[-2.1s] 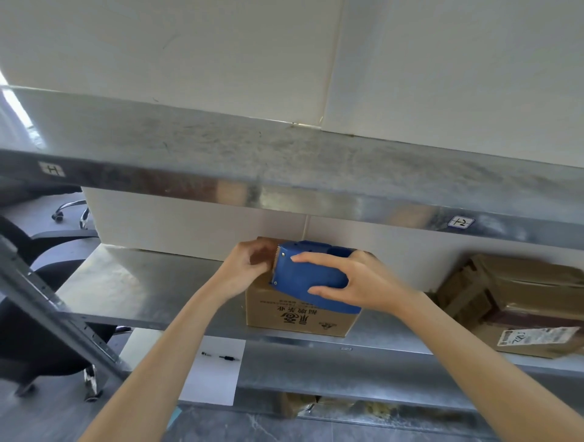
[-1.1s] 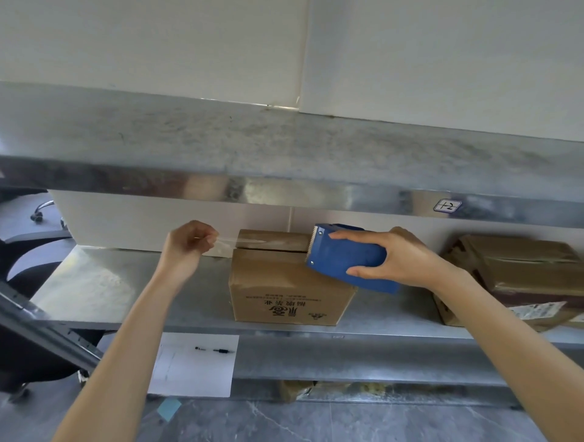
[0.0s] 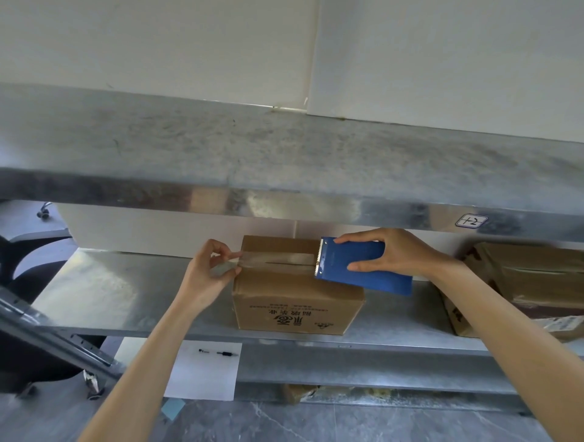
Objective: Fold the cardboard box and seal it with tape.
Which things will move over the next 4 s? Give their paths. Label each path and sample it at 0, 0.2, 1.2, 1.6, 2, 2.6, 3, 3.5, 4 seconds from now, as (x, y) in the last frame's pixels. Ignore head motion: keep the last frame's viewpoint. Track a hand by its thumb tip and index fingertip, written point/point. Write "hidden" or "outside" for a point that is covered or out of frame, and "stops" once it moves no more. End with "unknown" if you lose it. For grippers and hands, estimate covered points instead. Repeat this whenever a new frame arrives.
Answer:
blue tape dispenser: (363, 265) (363, 263) (357, 263) (354, 265) (362, 268) (393, 267) (439, 267) (441, 275) (412, 276)
left hand: (238, 269)/(227, 257) (235, 263)/(232, 256) (234, 261)/(235, 254) (234, 269)/(232, 263) (292, 264)/(285, 247) (303, 273)/(291, 242) (301, 270)/(292, 240) (299, 268)/(289, 245) (299, 269)/(289, 246)
right hand: (346, 265)/(336, 238) (347, 263)/(336, 237) (341, 260)/(332, 236) (342, 262)/(331, 237) (345, 266)/(331, 238) (369, 265)/(349, 239) (417, 267)/(396, 242) (419, 278)/(398, 253) (386, 280)/(368, 256)

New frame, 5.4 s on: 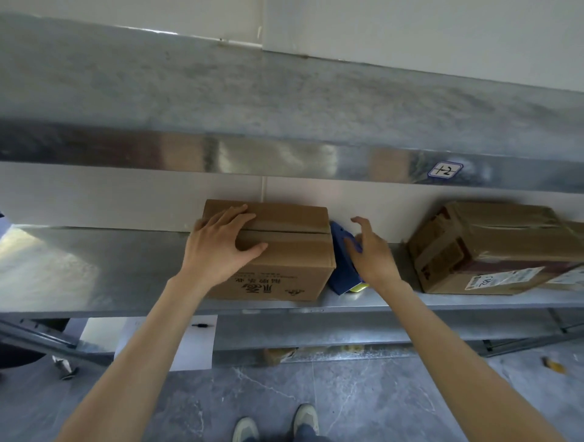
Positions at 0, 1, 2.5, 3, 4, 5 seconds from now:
small cardboard box with printed Chinese characters: (271, 251) (271, 251) (271, 251) (271, 251) (259, 257) (288, 262)
blue tape dispenser: (345, 260) (346, 257) (346, 257) (346, 257) (346, 257) (357, 260)
left hand: (267, 240)/(253, 208) (254, 251)/(258, 218) (257, 248)/(253, 211) (242, 227)/(234, 202) (217, 244)/(188, 215) (272, 289)/(245, 265)
right hand: (347, 239)/(352, 220) (281, 249)/(267, 224) (283, 241)/(269, 217) (300, 221)/(294, 205) (311, 248)/(313, 223) (334, 274)/(326, 249)

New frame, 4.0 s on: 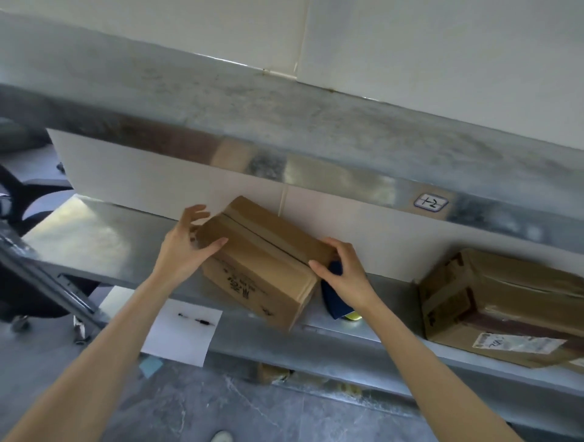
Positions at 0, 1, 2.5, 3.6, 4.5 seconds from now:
small cardboard box with printed Chinese characters: (263, 261) (281, 266) (277, 274) stops
blue tape dispenser: (337, 293) (357, 286) (375, 294) (375, 338) (417, 332)
left hand: (227, 240)/(209, 209) (266, 291)/(246, 262) (289, 291)/(279, 265) (275, 297)/(292, 286) (235, 314)/(239, 318)
right hand: (311, 262)/(320, 240) (334, 296)/(331, 270) (346, 294)/(338, 255) (349, 333)/(326, 299) (386, 325)/(364, 296)

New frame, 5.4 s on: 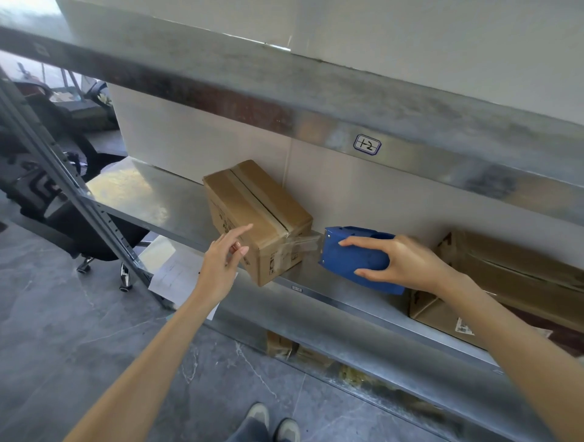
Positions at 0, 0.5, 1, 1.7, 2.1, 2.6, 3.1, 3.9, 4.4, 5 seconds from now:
small cardboard box with printed Chinese characters: (258, 219) (258, 219) (258, 219) (258, 219) (258, 219) (258, 219) (255, 211) (241, 215) stops
blue tape dispenser: (363, 259) (352, 244) (346, 231) (335, 225) (335, 227) (337, 232) (334, 223) (290, 198) (305, 197) (302, 205)
left hand: (245, 246)/(251, 227) (254, 246)/(252, 233) (244, 238)/(248, 230) (249, 242)/(249, 229) (245, 242)/(248, 228) (245, 242)/(247, 227) (279, 261)/(259, 226) (240, 261)/(230, 224) stops
right hand: (358, 268)/(341, 240) (354, 264)/(338, 235) (352, 260)/(335, 231) (350, 258)/(333, 228) (350, 257)/(333, 228) (351, 256)/(334, 227) (348, 249)/(331, 219) (323, 250)/(303, 223) (338, 246)/(319, 221) (339, 243)/(320, 221)

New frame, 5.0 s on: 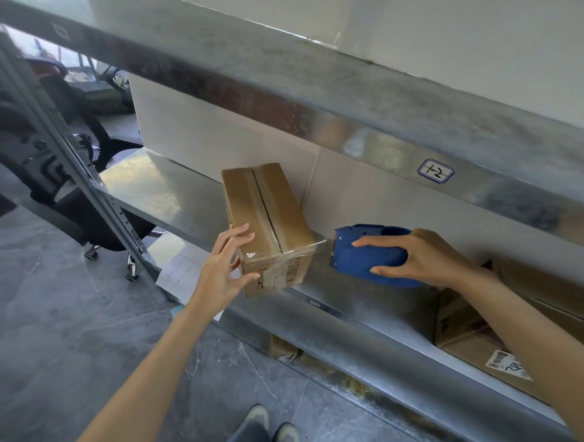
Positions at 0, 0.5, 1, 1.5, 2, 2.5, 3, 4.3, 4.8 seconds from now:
blue tape dispenser: (376, 255) (357, 246) (343, 246) (346, 254) (349, 261) stops
left hand: (260, 276)/(254, 237) (262, 276)/(254, 237) (264, 273)/(254, 235) (264, 271)/(254, 233) (273, 266)/(257, 232) (275, 262)/(255, 234) (283, 252)/(257, 233) (247, 254)/(256, 232) (240, 257)/(253, 232)
right hand: (373, 266)/(355, 242) (346, 255)/(329, 229) (329, 251)/(327, 223) (335, 260)/(343, 230) (315, 255)/(317, 214) (294, 253)/(295, 224) (284, 252)/(296, 228) (314, 234)/(297, 224) (317, 230)/(299, 212)

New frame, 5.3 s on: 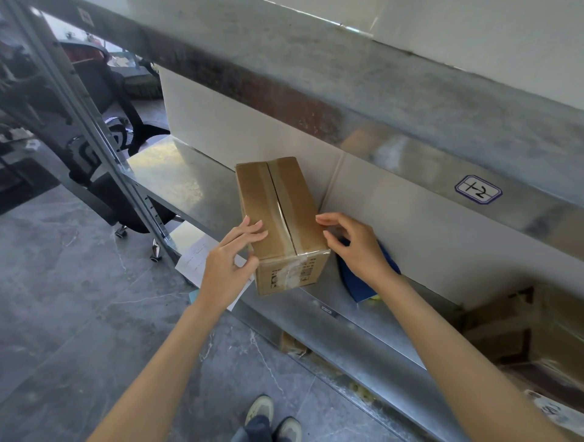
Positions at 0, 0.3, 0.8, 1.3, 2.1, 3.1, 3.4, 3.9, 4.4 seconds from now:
small cardboard box with printed Chinese characters: (282, 225) (282, 224) (282, 224) (273, 220) (266, 220) (260, 218) (257, 218) (245, 220) (236, 215)
left hand: (252, 253)/(266, 232) (259, 249)/(267, 235) (280, 252)/(269, 234) (295, 270)/(281, 236) (249, 197)/(247, 174) (249, 201)/(251, 177) (246, 202)/(248, 178) (220, 202)/(224, 183) (206, 219)/(199, 193)
right hand: (327, 234)/(317, 217) (325, 234)/(318, 218) (308, 247)/(312, 222) (321, 238)/(320, 212) (293, 214)/(314, 202) (286, 210)/(319, 192) (283, 210)/(313, 191) (273, 240)/(291, 205) (281, 216)/(287, 187)

